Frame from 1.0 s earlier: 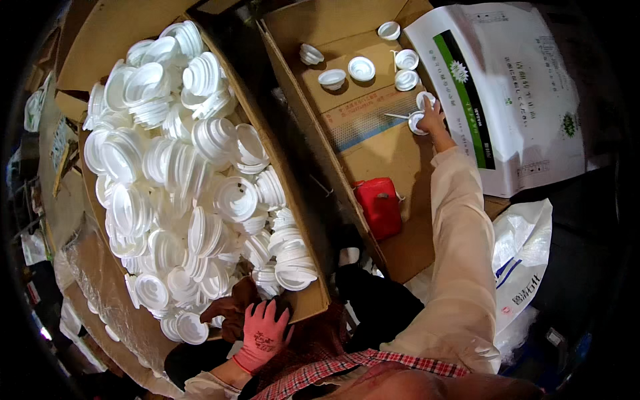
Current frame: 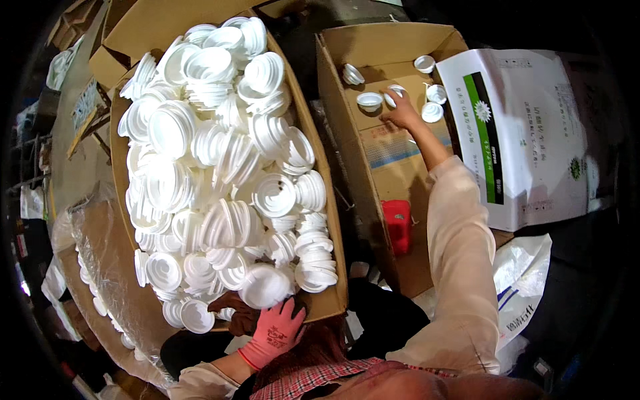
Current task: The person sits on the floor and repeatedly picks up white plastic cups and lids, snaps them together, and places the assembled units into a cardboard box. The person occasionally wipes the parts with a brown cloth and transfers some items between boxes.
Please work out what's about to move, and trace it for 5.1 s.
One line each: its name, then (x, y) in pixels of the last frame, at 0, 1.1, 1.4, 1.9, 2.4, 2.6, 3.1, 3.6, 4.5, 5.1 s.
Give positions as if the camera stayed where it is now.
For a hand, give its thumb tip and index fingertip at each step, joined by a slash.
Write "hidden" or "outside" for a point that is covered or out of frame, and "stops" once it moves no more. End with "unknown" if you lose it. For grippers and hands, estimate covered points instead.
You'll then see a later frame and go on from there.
pair of white lids joined by a sprue: hidden hidden hidden hidden (525, 222) (525, 222) (438, 211) (432, 214) stops
thin white plastic sprue: (412, 142) (409, 143) (461, 163) (409, 207) (480, 208) hidden hidden hidden hidden hidden
thin white plastic sprue: (342, 198) (342, 198) (342, 198) (342, 198) (342, 198) (342, 198) (342, 198) (342, 198) (356, 211) (371, 225)
left hand: (302, 330)/(301, 311) (296, 333)/(297, 314) (289, 335)/(290, 316) (298, 329)/(298, 310) (298, 322)/(297, 303) (300, 321)/(299, 304) (297, 324)/(295, 306) (296, 330)/(295, 311) (299, 327)/(298, 308) (299, 320)/(298, 302)
right hand: (380, 119)/(380, 88) (420, 150)/(421, 144) (453, 164)/(454, 171) (406, 212)/(413, 207) (491, 214)/(494, 207) (536, 290)/(548, 276) (439, 221)/(451, 194) (410, 171)/(415, 160) (336, 195)/(336, 199) (377, 244)/(386, 240)

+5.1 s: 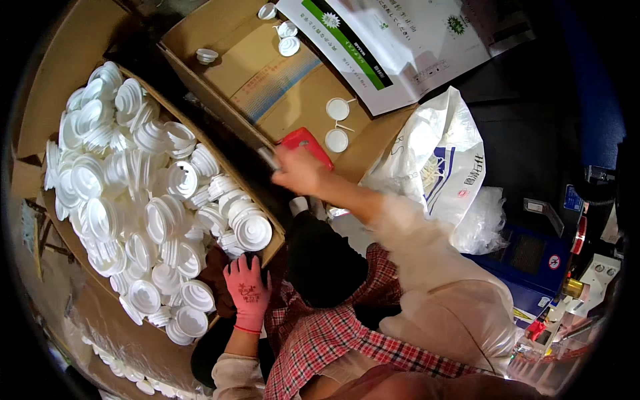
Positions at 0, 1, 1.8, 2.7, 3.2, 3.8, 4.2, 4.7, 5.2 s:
white plastic cup: (207, 56) (207, 56) (207, 56) (233, 16) hidden hidden hidden hidden hidden
white plastic cup: (267, 11) (267, 11) (267, 11) (234, 45) hidden hidden hidden hidden hidden
pair of white lids joined by a sprue: (337, 125) (337, 125) (337, 125) (337, 125) (337, 125) (342, 126) (325, 120) (320, 117) (316, 108)
thin white plastic sprue: (282, 32) (282, 32) (282, 32) (288, 35) (292, 36) (327, 74) (352, 104) (341, 102) hidden
left hand: (267, 274)/(255, 258) (274, 280)/(267, 265) (281, 283)/(275, 270) (278, 284)/(271, 271) (275, 283)/(271, 273) (271, 289)/(261, 268) (269, 282)/(256, 263) (266, 282)/(255, 263) (269, 269)/(250, 252)
right hand: (285, 172)/(291, 164) (292, 62)/(300, 39) (203, 68)/(196, 54) (245, 33)/(242, 26) (288, 44)/(291, 39) (342, 124)/(347, 125) (329, 121)/(331, 117) (338, 109)/(341, 107) (327, 108)/(331, 103)

